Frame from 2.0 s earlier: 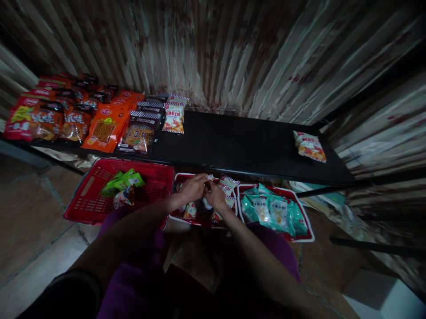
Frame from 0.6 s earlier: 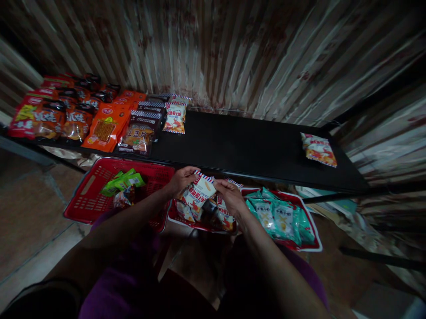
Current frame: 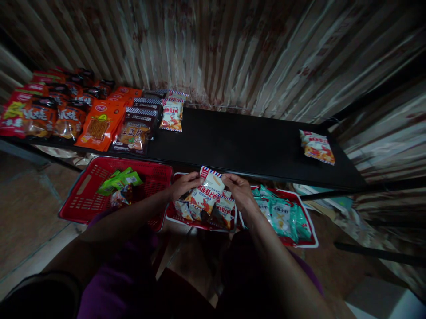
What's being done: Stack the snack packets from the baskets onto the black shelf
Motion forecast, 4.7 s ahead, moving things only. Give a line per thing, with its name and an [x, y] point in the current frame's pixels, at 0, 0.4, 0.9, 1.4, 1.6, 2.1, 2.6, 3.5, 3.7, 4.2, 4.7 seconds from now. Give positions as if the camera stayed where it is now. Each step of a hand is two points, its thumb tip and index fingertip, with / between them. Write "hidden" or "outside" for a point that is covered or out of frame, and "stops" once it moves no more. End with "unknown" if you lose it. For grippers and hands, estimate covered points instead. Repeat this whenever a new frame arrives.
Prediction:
white and orange snack packet with striped edges: [209, 188] [215, 184] [209, 180] [206, 165] [206, 168] [213, 164] [209, 160] [223, 174] [226, 171] [226, 175] [222, 169]
left hand: [206, 181]/[208, 180] [207, 185]/[209, 178] [202, 165]/[199, 172] [196, 150]/[196, 156] [194, 149]/[194, 156] [206, 158]/[205, 156] [207, 167]/[205, 158] [212, 177]/[213, 170] [215, 184]/[217, 181] [215, 189]/[215, 184] [214, 184]/[212, 179]
right hand: [221, 176]/[219, 178] [225, 173]/[224, 174] [227, 170]/[220, 169] [207, 185]/[211, 187] [206, 186]/[210, 186] [210, 183]/[215, 183] [218, 179]/[221, 179] [243, 164]/[244, 167] [248, 162]/[248, 166] [252, 163]/[252, 166] [246, 162]/[245, 164]

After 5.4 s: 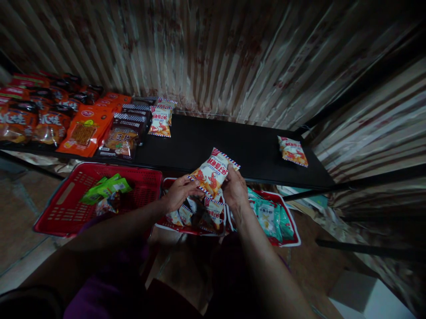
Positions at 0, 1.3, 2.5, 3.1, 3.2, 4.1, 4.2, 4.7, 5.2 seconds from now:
white and orange snack packet with striped edges: [214, 173] [218, 173] [207, 190] [202, 194] [198, 192] [195, 176] [199, 173] stops
left hand: [201, 182]/[201, 182] [203, 191]/[207, 176] [206, 197]/[209, 186] [195, 175]/[195, 182] [192, 172]/[192, 180] [185, 160]/[188, 164] [189, 164]/[192, 167] [194, 174]/[195, 179] [195, 175]/[195, 176]
right hand: [229, 164]/[227, 167] [234, 166]/[222, 162] [222, 169]/[222, 175] [215, 169]/[213, 175] [214, 169]/[210, 175] [201, 185]/[201, 178] [204, 183]/[204, 176] [204, 180]/[204, 175] [206, 183]/[205, 168]

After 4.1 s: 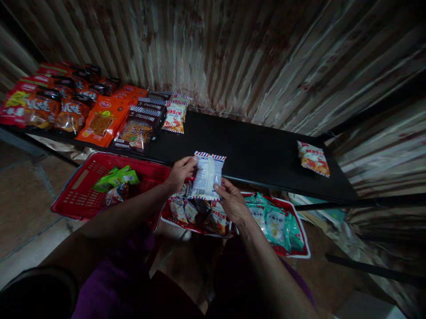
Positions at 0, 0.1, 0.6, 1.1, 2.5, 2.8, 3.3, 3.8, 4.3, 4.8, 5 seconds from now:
white and orange snack packet with striped edges: [208, 175] [212, 174] [211, 174] [210, 173] [217, 168] [215, 165] [202, 156] [190, 145] [179, 134] [172, 124] [171, 123]
left hand: [199, 159]/[201, 163] [203, 164]/[204, 167] [208, 174]/[207, 179] [208, 175]/[207, 175] [206, 178]/[213, 166] [202, 175]/[201, 159] [191, 167]/[191, 153] [181, 156]/[180, 144] [170, 142]/[171, 132] [168, 141]/[167, 128] [167, 142]/[167, 129]
right hand: [214, 186]/[213, 178] [217, 184]/[217, 177] [217, 181]/[216, 176] [218, 184]/[219, 169] [218, 179]/[218, 173] [218, 175]/[217, 170] [206, 165]/[205, 160] [195, 153]/[196, 149] [183, 141]/[186, 137] [177, 131]/[180, 128] [176, 130]/[179, 127]

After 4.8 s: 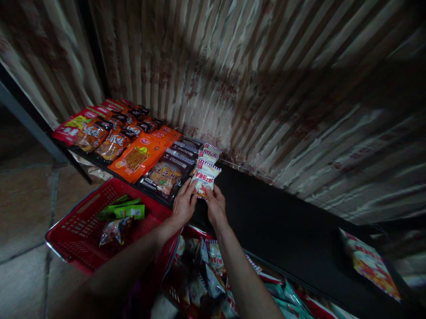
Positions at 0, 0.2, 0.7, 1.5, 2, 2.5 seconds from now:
right hand: [207, 186]/[208, 181] [205, 184]/[207, 179] [206, 185]/[209, 179] [209, 177]/[216, 171] [208, 175]/[216, 167] [212, 182]/[220, 175]

